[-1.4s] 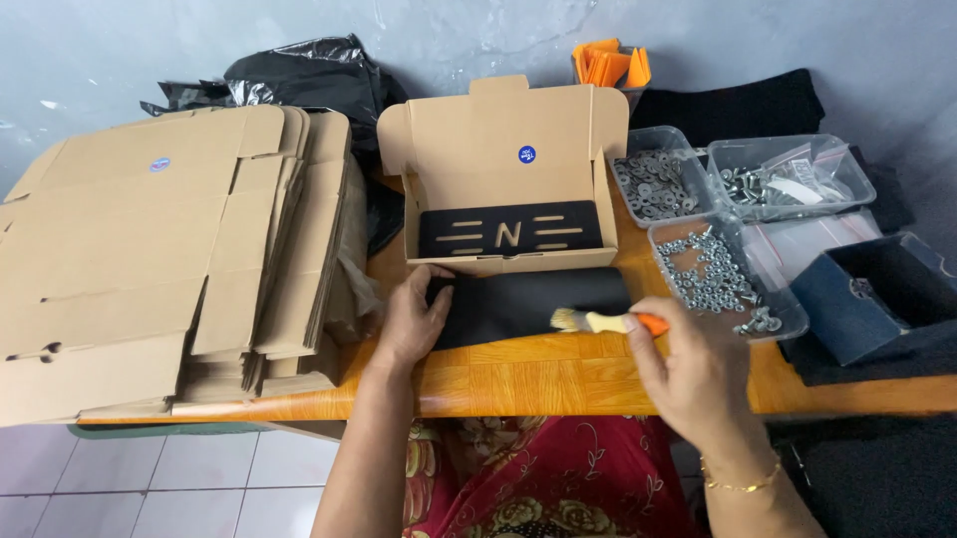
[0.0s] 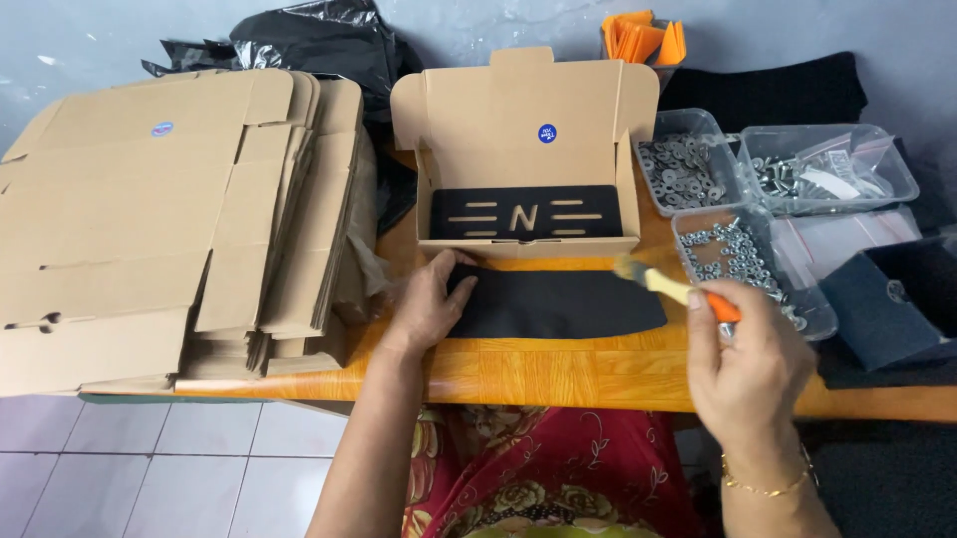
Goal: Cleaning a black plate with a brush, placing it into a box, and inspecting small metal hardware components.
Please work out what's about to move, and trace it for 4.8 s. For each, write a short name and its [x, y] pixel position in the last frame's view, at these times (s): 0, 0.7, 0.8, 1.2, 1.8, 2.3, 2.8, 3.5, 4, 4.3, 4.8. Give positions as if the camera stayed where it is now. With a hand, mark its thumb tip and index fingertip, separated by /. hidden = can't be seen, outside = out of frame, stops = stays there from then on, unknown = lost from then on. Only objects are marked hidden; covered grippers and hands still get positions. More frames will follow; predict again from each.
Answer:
paintbrush with orange-tipped handle: [673, 288] [653, 301] [598, 329] [691, 294] [691, 295] [641, 329] [635, 294] [663, 292] [683, 279] [594, 317] [706, 259]
left hand: [472, 279]/[472, 266] [469, 277]/[467, 264] [468, 276]/[467, 265] [468, 276]/[467, 264] [481, 293]/[470, 271] [466, 275]/[458, 273] [477, 298]/[474, 288] stops
right hand: [699, 293]/[709, 287] [666, 321]/[678, 307] [624, 347]/[629, 327] [723, 300]/[730, 289] [719, 295]/[727, 289] [670, 331]/[674, 317] [661, 303]/[667, 297] [695, 300]/[701, 287] [706, 279]/[712, 278] [616, 326]/[618, 315] [730, 274]/[729, 259]

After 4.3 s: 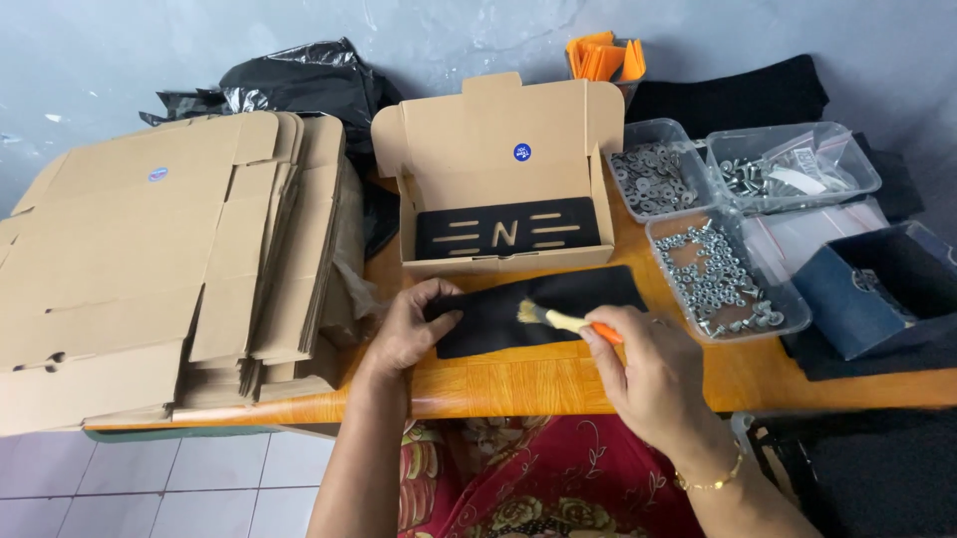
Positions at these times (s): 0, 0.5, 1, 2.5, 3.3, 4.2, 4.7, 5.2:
paintbrush with orange-tipped handle: [568, 323] [670, 261] [645, 290] [611, 308] [604, 312] [600, 320] [633, 316] [648, 352]
plain flexible black sheet: [535, 311] [539, 312] [538, 313] [531, 311] [528, 311] [512, 302] stops
left hand: [459, 312]/[462, 305] [458, 311]/[457, 305] [457, 312]/[458, 305] [455, 316]/[459, 299] [458, 304]/[456, 294] [434, 281]/[430, 274] [429, 284]/[426, 277] [418, 287]/[419, 279]
right hand: [589, 330]/[590, 319] [694, 274]/[692, 260] [656, 322]/[665, 296] [637, 342]/[639, 342] [590, 346]/[600, 321] [605, 335]/[596, 318] [634, 333]/[631, 323] [612, 365]/[615, 309]

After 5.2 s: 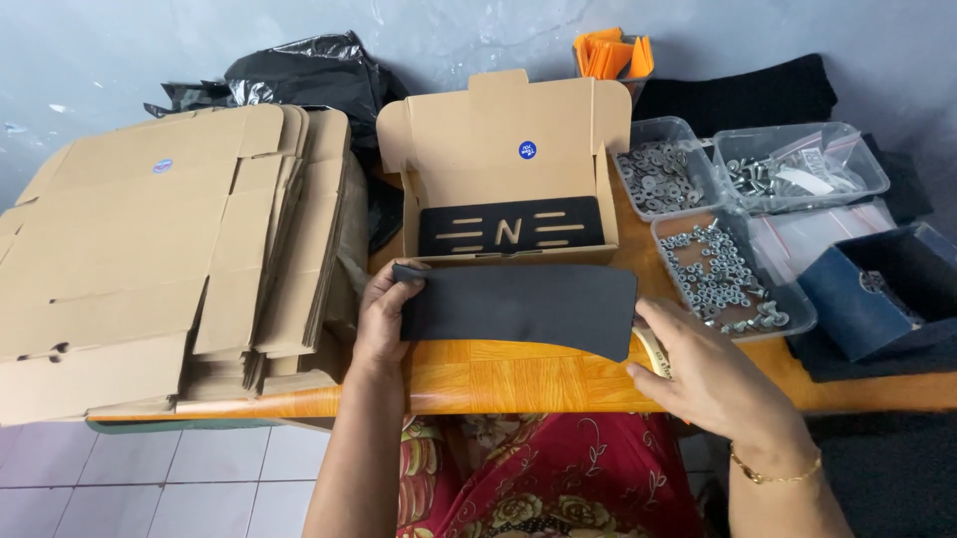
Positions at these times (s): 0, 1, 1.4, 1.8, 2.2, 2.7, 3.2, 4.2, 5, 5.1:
paintbrush with orange-tipped handle: [653, 350] [650, 394] stops
plain flexible black sheet: [517, 305] [543, 303] [545, 307] [542, 308] [542, 308] stops
left hand: [420, 283]/[421, 274] [439, 277]/[435, 284] [451, 281]/[446, 286] [452, 285]/[447, 289] [452, 288]/[444, 292] [452, 289]/[446, 294] [449, 288]/[447, 292] [465, 296]/[456, 296] [459, 292]/[458, 288] [458, 291]/[458, 287]
right hand: [614, 363]/[618, 306] [627, 293]/[632, 288] [624, 299]/[630, 292] [623, 299]/[629, 295] [624, 300]/[628, 296] [624, 304]/[630, 301] [623, 306]/[627, 301] [621, 306]/[622, 299] stops

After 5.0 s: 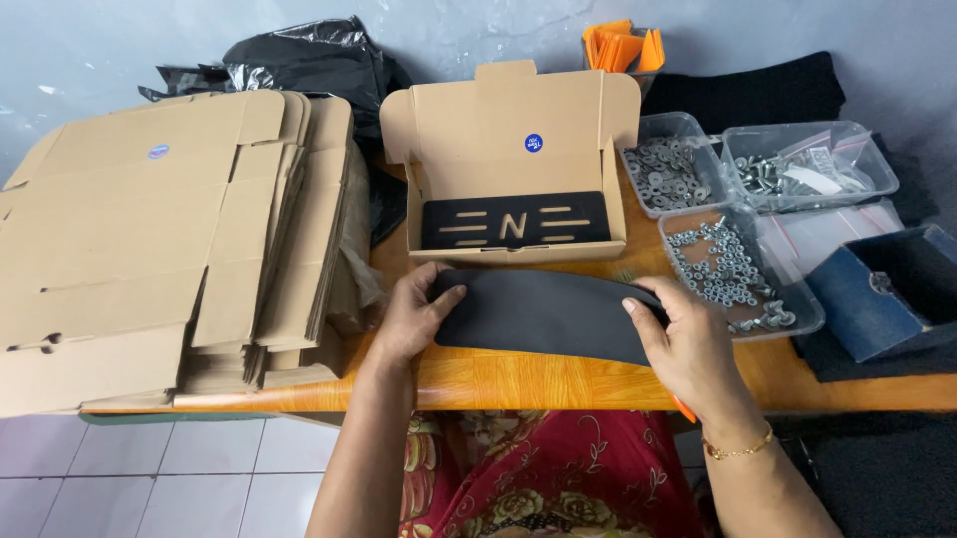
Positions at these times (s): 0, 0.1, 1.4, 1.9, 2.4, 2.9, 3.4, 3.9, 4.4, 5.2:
plain flexible black sheet: [544, 311] [544, 311] [542, 315] [549, 308] [556, 306] [559, 301] [559, 298] [547, 292] stops
left hand: [462, 286]/[461, 282] [461, 286]/[462, 281] [456, 286]/[459, 276] [456, 283]/[457, 273] [474, 292]/[471, 276] [478, 297]/[473, 280] [482, 299]/[480, 281] [461, 287]/[462, 284] [460, 279]/[464, 275] [471, 286]/[471, 273]
right hand: [629, 299]/[629, 291] [630, 299]/[629, 291] [621, 310]/[623, 305] [641, 296]/[644, 293] [638, 295]/[638, 288] [646, 289]/[645, 283] [645, 292]/[643, 285] [629, 320]/[635, 306] [646, 302]/[637, 296] [642, 302]/[633, 300]

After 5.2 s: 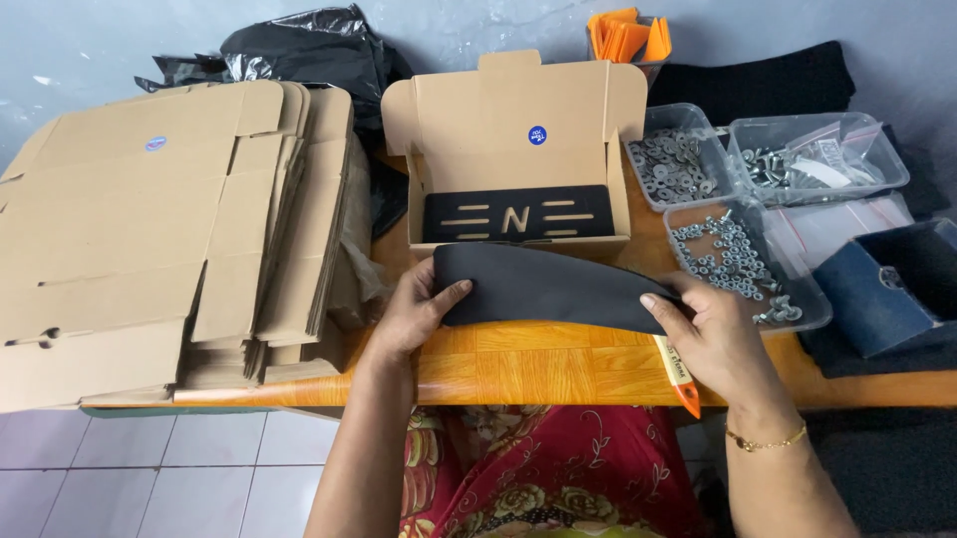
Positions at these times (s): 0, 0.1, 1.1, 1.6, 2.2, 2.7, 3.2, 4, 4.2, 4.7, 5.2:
plain flexible black sheet: [550, 285] [550, 285] [548, 285] [552, 288] [552, 288] [544, 288] [542, 269] [551, 289] [552, 329] [554, 255] [545, 259]
open cardboard box with N plate: [516, 176] [516, 176] [516, 176] [516, 176] [516, 176] [516, 176] [520, 176] [527, 213] [535, 225] [524, 222] [524, 222]
left hand: [473, 281]/[473, 268] [474, 283]/[474, 267] [472, 282]/[472, 266] [487, 298]/[477, 272] [467, 280]/[461, 278] [476, 286]/[465, 277] [467, 283]/[457, 270] [473, 320]/[467, 297] [465, 357]/[479, 315] [447, 254]/[433, 244] [449, 252]/[449, 206]
right hand: [647, 298]/[638, 296] [646, 299]/[637, 299] [640, 304]/[640, 311] [654, 306]/[661, 326] [654, 307]/[658, 322] [649, 311]/[657, 327] [628, 292]/[633, 287] [624, 310]/[633, 301] [641, 346]/[634, 324] [679, 277]/[684, 270] [623, 272]/[622, 210]

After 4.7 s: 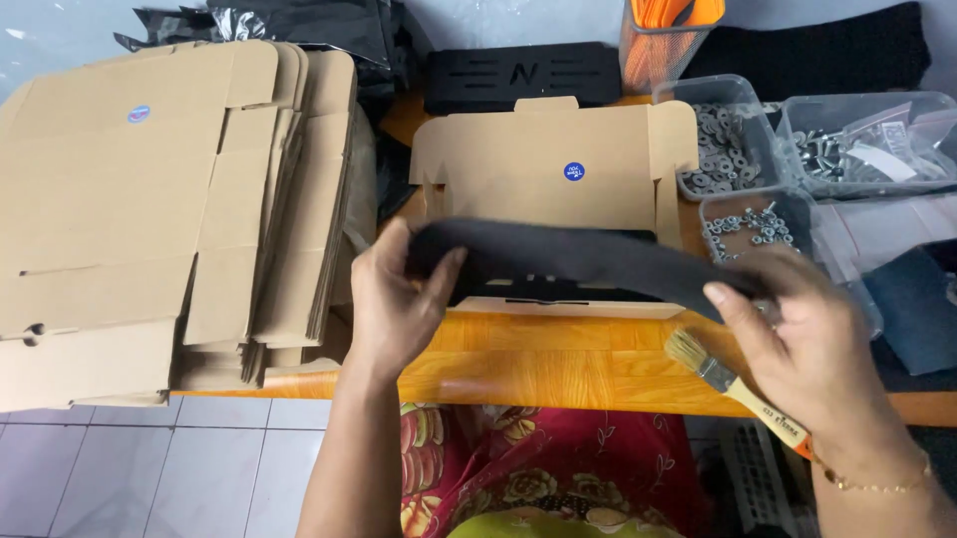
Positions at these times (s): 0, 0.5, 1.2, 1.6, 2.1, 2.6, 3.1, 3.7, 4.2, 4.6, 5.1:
plain flexible black sheet: [576, 257] [562, 251] [549, 259] stops
left hand: [456, 252]/[441, 241] [457, 240]/[459, 189] [452, 256]/[459, 236] [543, 261]/[552, 229] [552, 278]/[543, 232] [559, 279]/[547, 226] [559, 279]/[546, 225] [559, 282]/[547, 227] [563, 282]/[550, 226] stops
right hand: [717, 288]/[722, 278] [647, 269]/[651, 199] [621, 277]/[634, 237] [636, 277]/[625, 239] [622, 267]/[635, 251] [622, 269]/[627, 252] [625, 278]/[628, 253] [624, 270]/[627, 246] [621, 274]/[628, 244] [625, 274]/[631, 245] [628, 268]/[632, 242]

